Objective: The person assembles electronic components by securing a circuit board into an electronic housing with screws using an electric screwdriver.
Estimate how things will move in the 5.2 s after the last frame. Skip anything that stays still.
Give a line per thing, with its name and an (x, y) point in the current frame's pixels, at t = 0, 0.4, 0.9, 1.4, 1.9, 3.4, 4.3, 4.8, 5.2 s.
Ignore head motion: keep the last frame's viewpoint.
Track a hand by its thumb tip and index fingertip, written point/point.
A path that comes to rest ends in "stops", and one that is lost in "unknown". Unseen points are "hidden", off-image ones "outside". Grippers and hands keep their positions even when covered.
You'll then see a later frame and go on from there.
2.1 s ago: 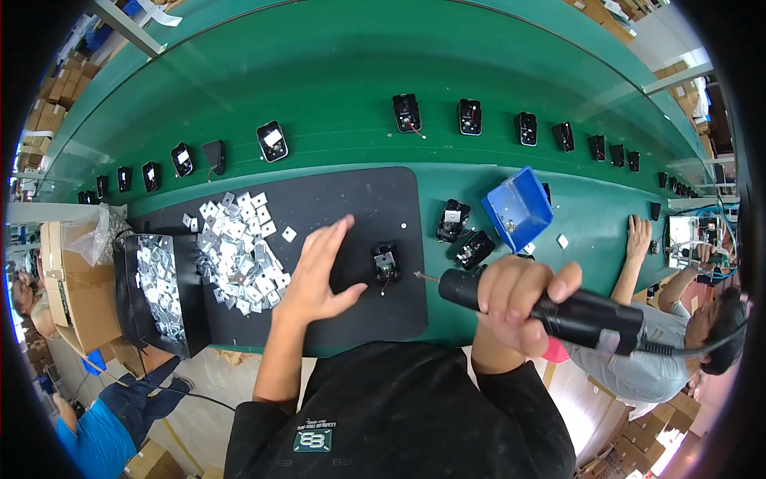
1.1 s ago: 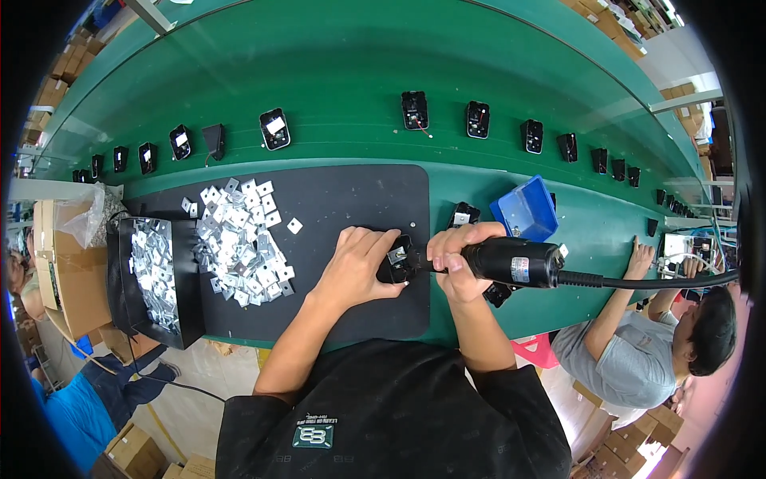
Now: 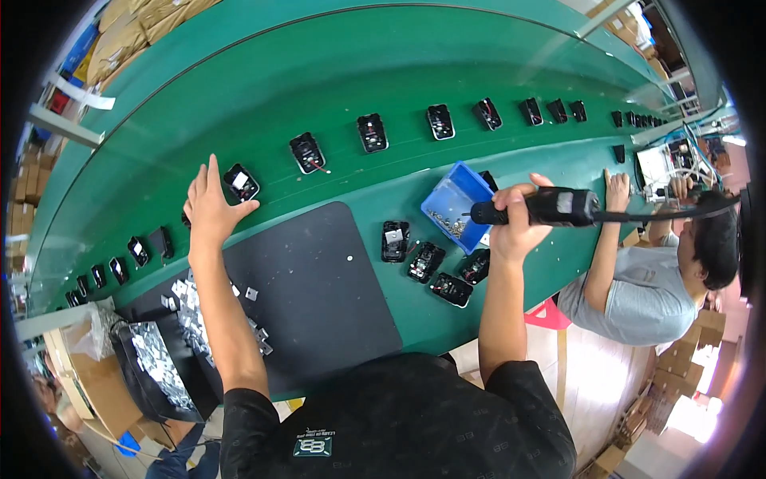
black electric screwdriver: (536, 207) (524, 201) (551, 229) (556, 227) (550, 229) (531, 317) (551, 272) (534, 288) (557, 306)
black electronic housing: (308, 152) (311, 155) (332, 303) (335, 281) stops
small square metal plate: (251, 293) (251, 293) (251, 293) (249, 295) (297, 301) (342, 278) stops
left hand: (247, 204)/(211, 155) (318, 170)/(306, 125) (339, 315)/(347, 265) (253, 303)/(244, 284) (299, 308)/(292, 302) (411, 306)/(407, 282) (381, 279)/(386, 274) (370, 295)/(370, 289) (409, 319)/(419, 309)
right hand: (514, 192)/(534, 174) (499, 189)/(519, 172) (541, 217)/(563, 193) (548, 211)/(567, 190) (546, 214)/(564, 191) (552, 344)/(578, 288) (506, 283)/(525, 238) (479, 319)/(496, 262) (562, 338)/(577, 287)

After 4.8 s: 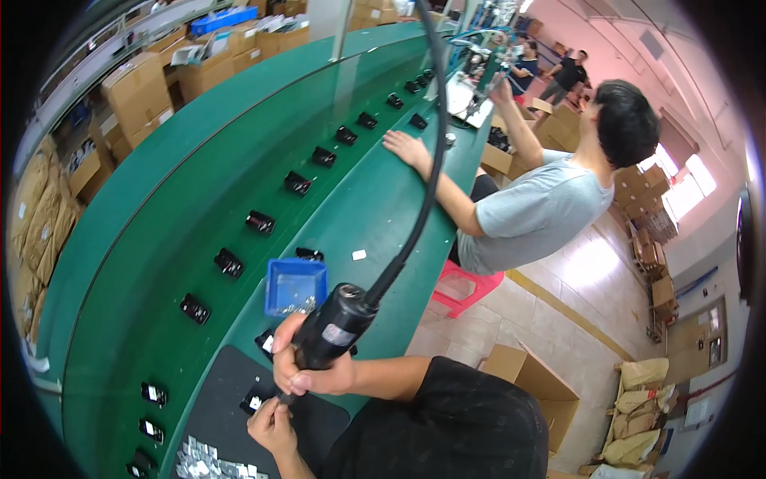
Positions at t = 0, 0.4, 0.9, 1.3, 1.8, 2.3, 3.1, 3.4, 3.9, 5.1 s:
black electric screwdriver: (326, 335) (324, 345) (309, 364) (275, 363) (275, 361) (276, 368) (259, 368) (259, 364) (265, 366) (264, 368)
black electronic housing: (255, 402) (255, 402) (255, 402) (271, 400) (269, 400) (269, 396) stops
left hand: (281, 401)/(280, 397) (308, 402)/(308, 391) (306, 430)/(245, 404) (293, 406)/(253, 385) (293, 404)/(252, 385) (293, 401)/(250, 383) (294, 401)/(248, 381) (295, 401)/(249, 381) (294, 399)/(250, 381) (287, 396)/(251, 379)
right hand: (295, 385)/(275, 342) (347, 364)/(322, 323) (329, 387)/(307, 351) (258, 386)/(252, 356) (257, 383)/(251, 355) (260, 392)/(254, 365) (295, 362)/(229, 349) (290, 358)/(233, 346) (273, 395)/(249, 359) (266, 394)/(255, 370)

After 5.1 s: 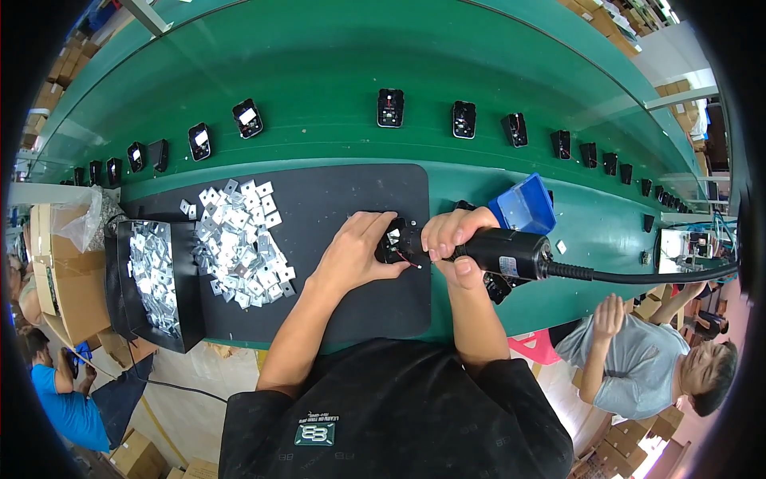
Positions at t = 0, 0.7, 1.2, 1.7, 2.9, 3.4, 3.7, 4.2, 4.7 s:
black electric screwdriver: (485, 249) (478, 243) (482, 248) (483, 252) (497, 258) (502, 264) (500, 264) (514, 274) (509, 280)
left hand: (399, 262)/(394, 216) (399, 265)/(394, 217) (400, 267)/(396, 218) (400, 266)/(396, 219) (399, 270)/(395, 217) (390, 264)/(393, 216) (389, 253)/(396, 221) (398, 258)/(400, 246) (398, 258)/(394, 252)
right hand: (459, 269)/(462, 235) (528, 289)/(466, 197) (532, 294)/(472, 208) (464, 275)/(464, 231) (552, 309)/(497, 218) (553, 318)/(506, 216) (522, 320)/(496, 232) (550, 325)/(526, 247) (538, 335)/(516, 261)

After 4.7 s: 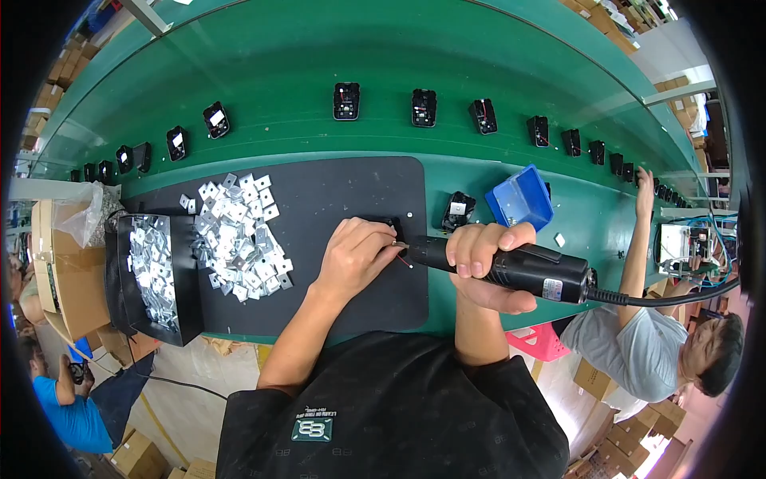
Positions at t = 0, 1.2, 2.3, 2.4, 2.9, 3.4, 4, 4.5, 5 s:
black electric screwdriver: (503, 265) (489, 247) (478, 240) (477, 247) (502, 263) (591, 261) (592, 228) (583, 230) (608, 275)
black electronic housing: (388, 232) (388, 238) (391, 237) (391, 237) (395, 245) (294, 133) (276, 109) stops
black electronic housing: (346, 101) (346, 101) (346, 101) (346, 101) (346, 101) (346, 101) (356, 147) (363, 260) (363, 260)
left hand: (394, 248)/(390, 242) (391, 263)/(387, 213) (390, 259)/(387, 213) (390, 259)/(387, 213) (396, 267)/(400, 220) (299, 160)/(291, 114) (334, 179)/(339, 126) (332, 283)/(323, 236) (271, 229)/(266, 213)
right hand: (533, 319)/(508, 245) (472, 260)/(477, 220) (431, 241)/(451, 224) (429, 247)/(450, 227) (502, 304)/(496, 241) (589, 269)/(622, 217) (586, 211)/(605, 197) (578, 213)/(594, 202) (621, 273)/(637, 253)

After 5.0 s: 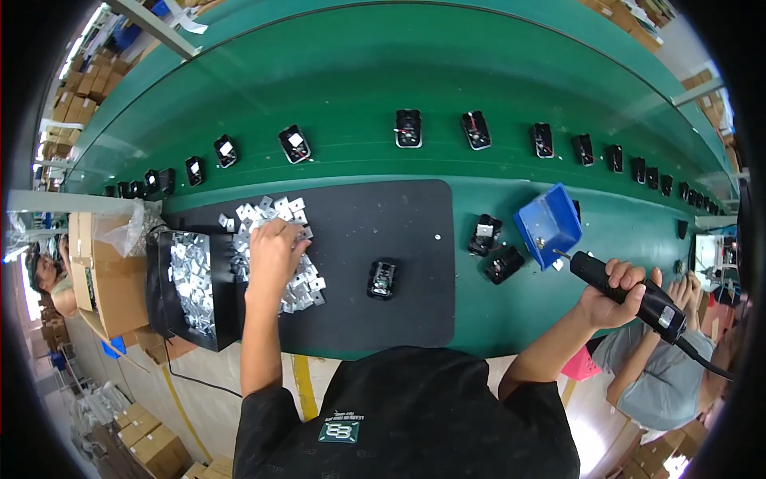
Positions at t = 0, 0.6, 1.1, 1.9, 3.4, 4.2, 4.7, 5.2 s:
black electric screwdriver: (627, 293) (625, 298) (623, 297) (597, 308) (578, 332) (562, 318) (514, 303) (500, 293)
black electronic housing: (382, 279) (382, 279) (382, 279) (405, 276) (408, 293) (408, 293) (408, 286) (408, 279)
small square metal plate: hidden (376, 273) (382, 276) (398, 269) hidden hidden hidden hidden
left hand: (304, 246)/(300, 232) (371, 276)/(366, 266) (379, 281)/(375, 272) (391, 273)/(395, 254) (448, 313)/(442, 302) (430, 324)/(413, 267) (416, 302)/(414, 250) (417, 300)/(415, 248)
right hand: (640, 291)/(657, 268) (638, 303)/(657, 274) (636, 298)/(652, 270) (613, 332)/(632, 279) (602, 365)/(620, 310) (571, 345)/(582, 292) (480, 311)/(500, 280) (460, 297)/(481, 271)

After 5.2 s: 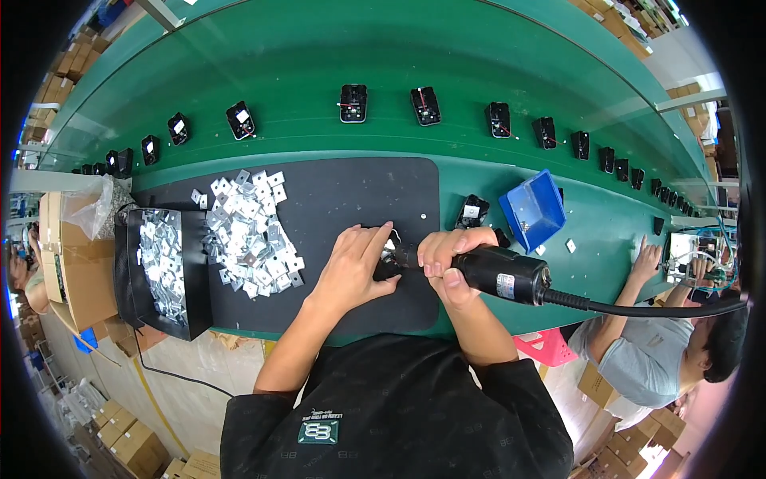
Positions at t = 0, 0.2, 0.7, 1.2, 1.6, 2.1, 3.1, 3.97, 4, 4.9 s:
black electric screwdriver: (482, 268) (481, 267) (480, 267) (474, 272) (468, 265) (600, 248) (587, 229) (599, 255) stops
black electronic housing: (387, 255) (385, 253) (384, 252) (384, 251) (383, 251) (286, 125) (284, 119) stops
small square metal plate: hidden hidden hidden hidden hidden hidden hidden (283, 251) (284, 250) (318, 240)
left hand: (392, 278)/(390, 225) (392, 277)/(390, 225) (392, 276)/(388, 224) (391, 276)/(389, 225) (388, 274)/(385, 226) (290, 145)/(289, 101) (350, 265)/(341, 214) (292, 253)/(277, 255) (292, 252)/(278, 255) (319, 244)/(308, 238)
right hand: (442, 272)/(462, 246) (440, 270)/(461, 244) (443, 270)/(460, 244) (431, 277)/(450, 255) (423, 271)/(440, 246) (592, 235)/(612, 216) (578, 209)/(595, 199) (607, 244)/(620, 228) stops

